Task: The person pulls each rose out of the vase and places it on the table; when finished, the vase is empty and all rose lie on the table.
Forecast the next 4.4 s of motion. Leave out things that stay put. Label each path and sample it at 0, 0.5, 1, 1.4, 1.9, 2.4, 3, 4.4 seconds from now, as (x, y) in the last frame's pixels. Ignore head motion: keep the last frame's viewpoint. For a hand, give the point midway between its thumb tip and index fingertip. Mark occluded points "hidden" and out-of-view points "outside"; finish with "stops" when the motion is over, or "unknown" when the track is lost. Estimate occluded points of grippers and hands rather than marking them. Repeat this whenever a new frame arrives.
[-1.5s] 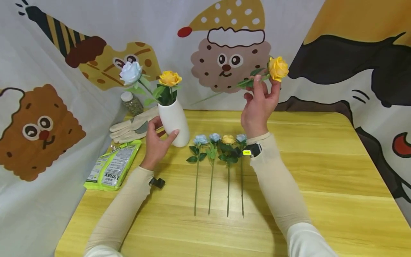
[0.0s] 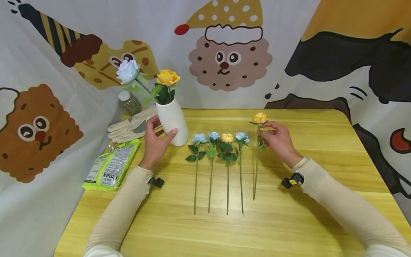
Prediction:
yellow rose: (259, 143) (258, 153) (260, 159) (258, 159) (258, 167) stops
right hand: (260, 129) (257, 140) (258, 148) (257, 147) (255, 141) (240, 133) (216, 120) (167, 94)

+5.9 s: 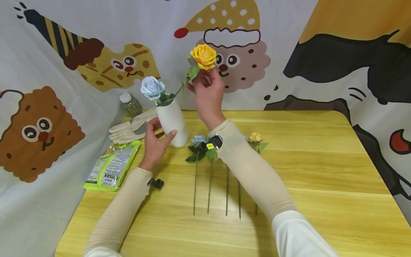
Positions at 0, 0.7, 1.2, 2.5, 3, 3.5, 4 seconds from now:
yellow rose: (191, 76) (236, 68) (260, 75) (270, 134) (273, 152) (271, 158) (271, 159)
right hand: (195, 66) (242, 62) (265, 71) (275, 125) (275, 142) (272, 149) (273, 148)

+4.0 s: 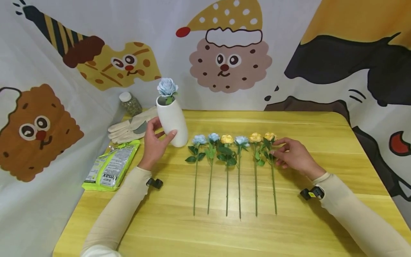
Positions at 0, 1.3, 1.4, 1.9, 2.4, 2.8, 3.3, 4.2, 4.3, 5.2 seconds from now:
light blue rose: (168, 94) (168, 94) (168, 94) (168, 94) (166, 95) (159, 98) (168, 91) (184, 76) (188, 75) (246, 75)
right hand: (274, 149) (223, 123) (218, 120) (187, 106) (171, 93) (164, 100) (170, 89) (185, 75) (190, 72) (251, 70)

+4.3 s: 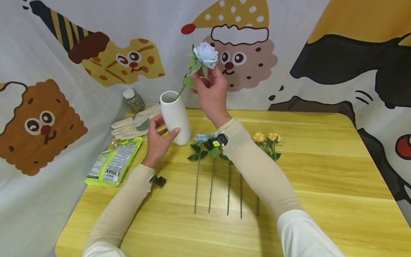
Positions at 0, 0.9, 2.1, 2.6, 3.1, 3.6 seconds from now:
light blue rose: (193, 71) (252, 72) (274, 123) (288, 143) (289, 156) (289, 160)
right hand: (195, 69) (257, 69) (277, 116) (290, 133) (290, 148) (289, 151)

